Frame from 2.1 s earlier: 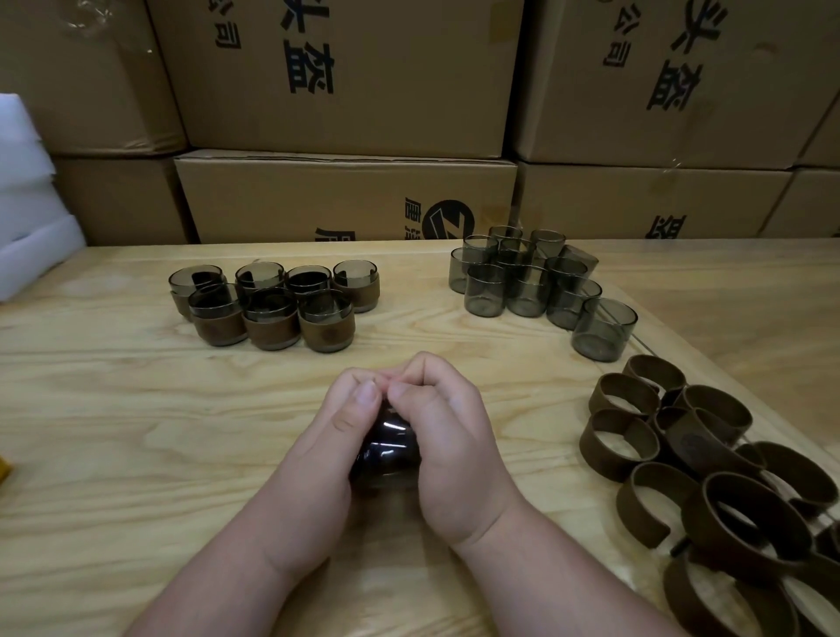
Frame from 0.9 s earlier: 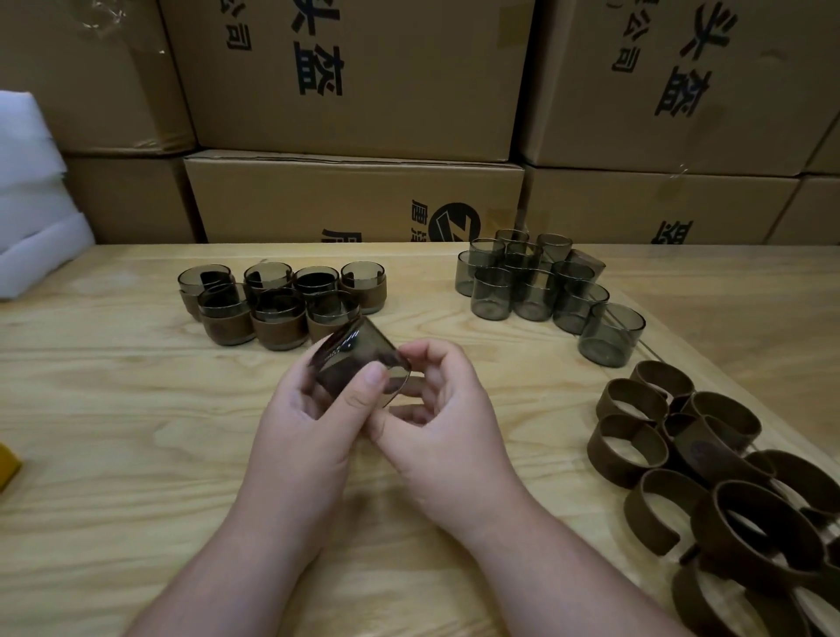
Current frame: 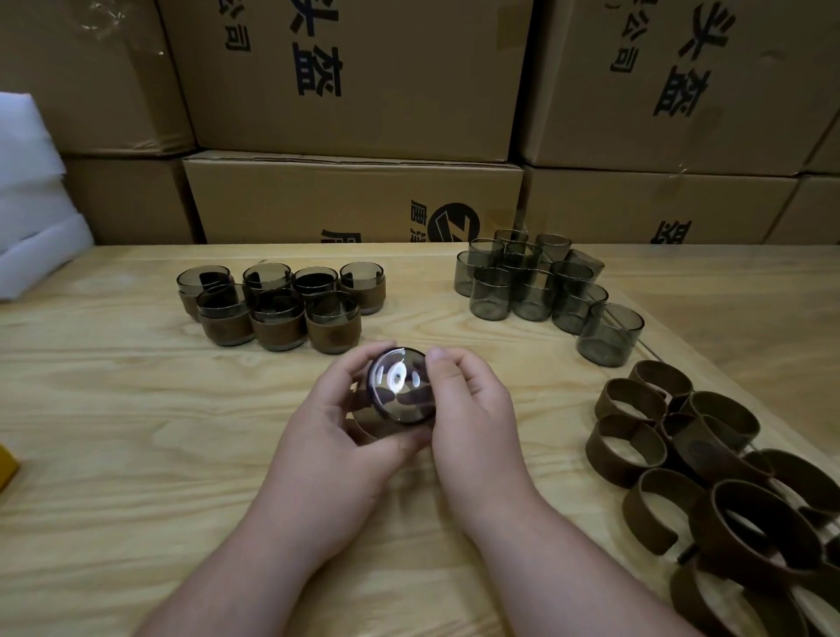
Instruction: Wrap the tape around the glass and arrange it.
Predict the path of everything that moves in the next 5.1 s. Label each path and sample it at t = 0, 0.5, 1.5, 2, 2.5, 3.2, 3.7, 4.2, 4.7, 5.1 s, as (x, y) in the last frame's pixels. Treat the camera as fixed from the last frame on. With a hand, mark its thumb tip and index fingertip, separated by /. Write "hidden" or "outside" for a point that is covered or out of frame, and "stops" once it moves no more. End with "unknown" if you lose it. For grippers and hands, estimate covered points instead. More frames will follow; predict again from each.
smoky glass cup: (392, 390) (398, 389) (400, 386) (407, 402) (380, 375) (395, 385) (360, 380) (359, 385) (368, 390) (390, 414)
left hand: (432, 447)/(405, 352) (406, 448)/(418, 362) (405, 450)/(407, 352) (445, 463)/(422, 362) (419, 425)/(380, 339) (434, 431)/(366, 358) (424, 420)/(335, 311) (402, 422)/(388, 357) (429, 427)/(397, 355) (417, 453)/(427, 364)
right hand: (427, 353)/(408, 373) (362, 401)/(387, 358) (360, 399)/(398, 365) (436, 345)/(414, 375) (374, 389)/(385, 348) (441, 342)/(412, 379) (400, 362)/(377, 361) (373, 389)/(352, 360) (401, 365)/(370, 362) (373, 372)/(385, 377)

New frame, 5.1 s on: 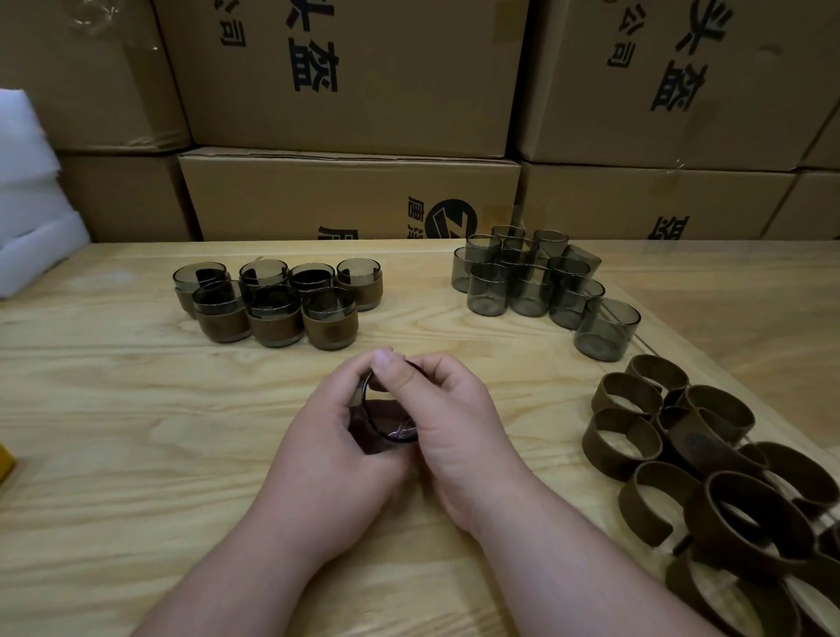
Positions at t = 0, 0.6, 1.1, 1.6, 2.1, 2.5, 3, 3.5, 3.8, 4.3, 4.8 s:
smoky glass cup: (386, 408) (356, 380) (383, 386) (397, 409) (408, 398) (409, 391) (403, 409) (399, 407) (399, 407) (389, 416) (389, 416)
brown open ring band: (622, 443) (622, 443) (622, 443) (622, 443) (622, 443) (622, 443) (527, 413) (454, 391) (457, 358) (429, 362) (414, 364)
left hand: (414, 447)/(423, 358) (401, 417)/(384, 349) (393, 433)/(406, 369) (413, 449)/(421, 365) (455, 458)/(396, 359) (421, 426)/(368, 337) (421, 422)/(403, 376) (414, 433)/(402, 371) (412, 421)/(394, 347) (391, 389)/(394, 345) (400, 401)/(390, 336)
right hand: (369, 366)/(382, 371) (383, 387)/(351, 359) (331, 418)/(356, 364) (375, 358)/(376, 377) (448, 353)/(408, 366) (477, 347)/(506, 332) (444, 355)/(467, 328) (442, 396)/(455, 346) (437, 345)/(450, 320) (396, 359)/(422, 342) (411, 366)/(440, 327)

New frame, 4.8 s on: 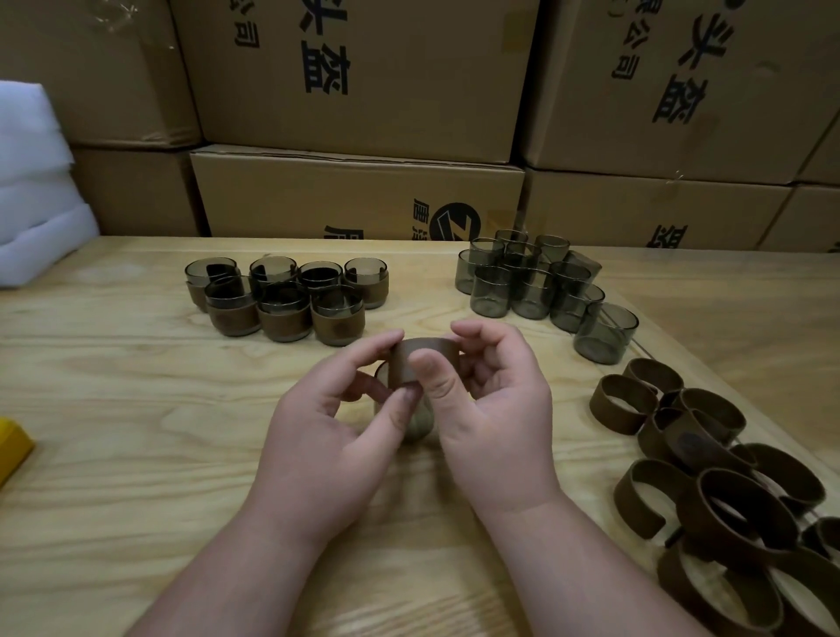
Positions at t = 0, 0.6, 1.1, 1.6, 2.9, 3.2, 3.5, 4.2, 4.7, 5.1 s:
smoky glass cup: (408, 408) (408, 408) (408, 408) (408, 408) (408, 408) (408, 408) (410, 402) (392, 361) (394, 353) (394, 353)
brown open ring band: (424, 360) (415, 370) (398, 361) (396, 350) (405, 365) (411, 371) (409, 372) (385, 351) stops
left hand: (410, 394)/(402, 332) (383, 359)/(386, 370) (352, 351)/(355, 374) (384, 352)/(369, 327) (393, 393)/(376, 347) (398, 392)/(381, 351) (407, 400)/(385, 350) (384, 363)/(374, 337) (383, 376)/(385, 344) (389, 378)/(381, 350)
right hand: (426, 360)/(450, 324) (388, 396)/(406, 308) (374, 401)/(416, 326) (407, 364)/(414, 325) (411, 395)/(421, 362) (425, 393)/(425, 369) (432, 380)/(425, 377) (428, 365)/(423, 343) (417, 370)/(426, 319) (419, 368)/(413, 326)

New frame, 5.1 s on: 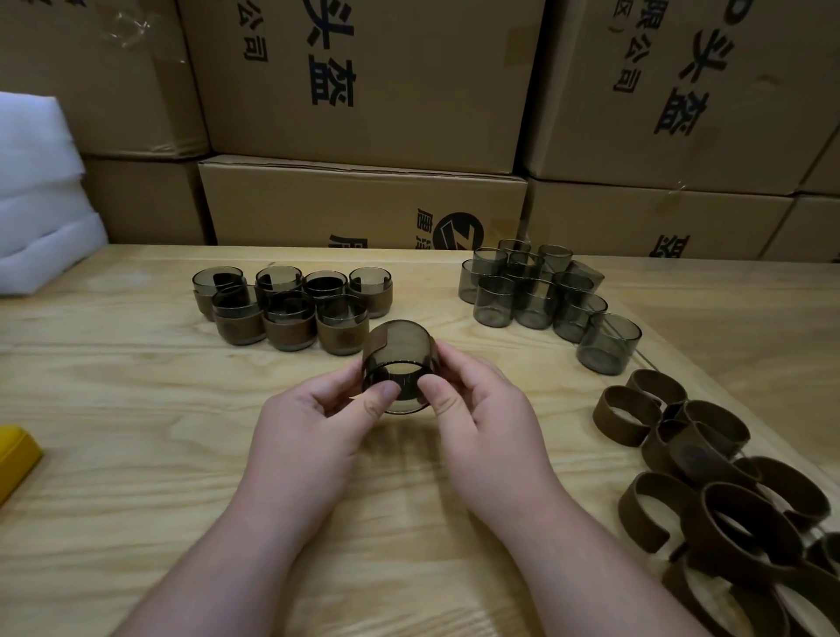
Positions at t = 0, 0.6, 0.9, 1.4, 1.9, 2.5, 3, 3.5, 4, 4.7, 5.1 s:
smoky glass cup: (400, 366) (410, 358) (430, 368) (411, 378) (421, 349) (390, 310) stops
brown open ring band: (396, 361) (407, 358) (411, 364) (411, 393) (421, 362) (390, 320) stops
smoky glass cup: (609, 344) (609, 344) (609, 344) (609, 344) (609, 344) (609, 344) (615, 342) (565, 342) (428, 413) (412, 376) (400, 368)
left hand: (393, 389)/(386, 360) (382, 378)/(383, 350) (414, 384)/(387, 357) (380, 380)/(386, 363) (383, 397)/(356, 350) (384, 392)/(355, 344) (383, 395)/(367, 350) (384, 399)/(374, 355) (437, 445)/(390, 343) (448, 408)/(421, 357) (438, 404)/(421, 350)
right hand: (423, 379)/(418, 338) (433, 362)/(440, 345) (458, 356)/(442, 362) (390, 407)/(412, 373) (401, 358)/(443, 337) (409, 323)/(429, 304) (552, 333)/(623, 320) (535, 349)/(558, 335) (483, 372)/(471, 395) (424, 370)/(412, 356) (406, 370)/(397, 352)

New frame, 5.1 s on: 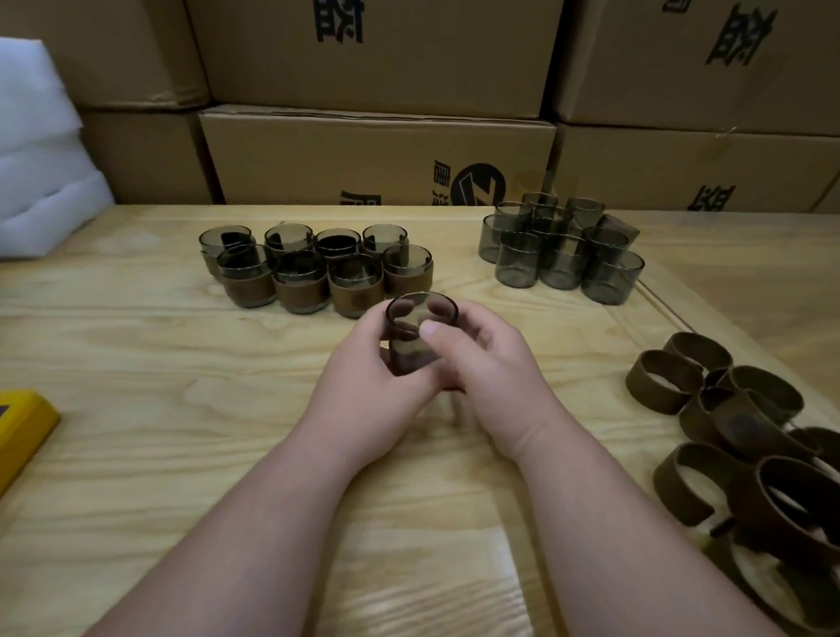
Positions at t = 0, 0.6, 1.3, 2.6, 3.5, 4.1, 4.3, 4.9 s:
smoky glass cup: (420, 331) (415, 316) (430, 329) (420, 318) (423, 321) (437, 331) (437, 324) (404, 317)
left hand: (461, 369)/(442, 311) (455, 353)/(408, 286) (450, 373)/(437, 287) (427, 360)/(434, 290) (464, 357)/(430, 291) (450, 379)/(438, 297) (457, 375)/(430, 288) (386, 289)/(385, 285)
right hand: (426, 333)/(416, 314) (435, 321)/(427, 296) (456, 290)/(450, 310) (398, 341)/(416, 298) (452, 306)/(427, 300) (445, 318)/(441, 306) (448, 335)/(437, 306) (431, 306)/(417, 313)

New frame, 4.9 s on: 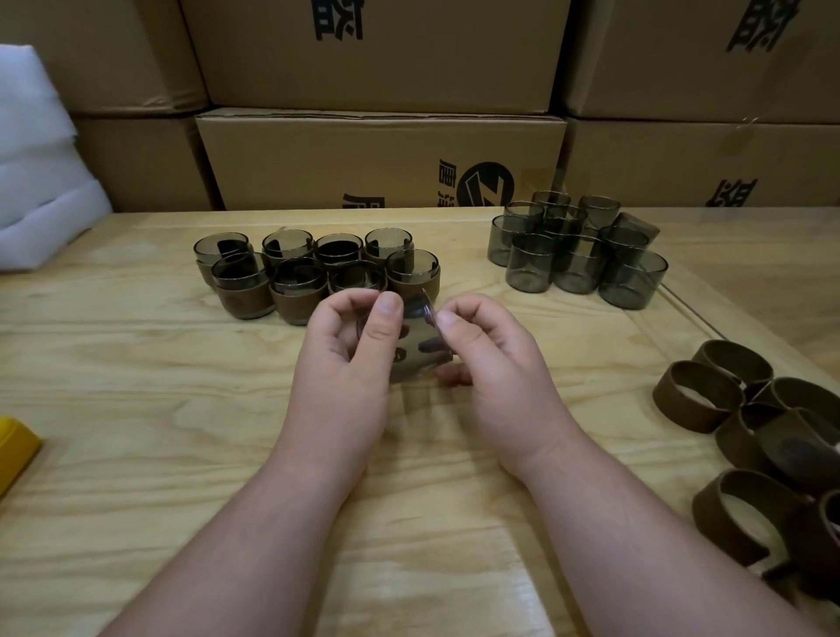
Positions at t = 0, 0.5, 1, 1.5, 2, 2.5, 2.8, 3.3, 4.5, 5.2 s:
smoky glass cup: (409, 335) (433, 356) (393, 331) (389, 336) (388, 345) (424, 304) (416, 309) (408, 316) (407, 319) (441, 357)
brown open ring band: (697, 397) (697, 397) (697, 397) (697, 397) (697, 397) (697, 397) (697, 397) (697, 397) hidden (498, 310)
left hand: (389, 302)/(389, 296) (422, 318)/(423, 320) (400, 296)/(360, 284) (379, 306)/(370, 285) (342, 298)/(374, 283) (403, 317)/(386, 285) (429, 335)/(388, 287) (433, 338)/(372, 277) (432, 335)/(373, 277) (465, 390)/(426, 292)
right hand: (440, 319)/(425, 326) (442, 306)/(401, 297) (418, 318)/(383, 336) (396, 350)/(413, 300) (383, 385)/(395, 308) (441, 303)/(448, 296) (443, 307)/(429, 302) (518, 314)/(605, 255) (508, 315)/(552, 255) (508, 285)/(494, 284)

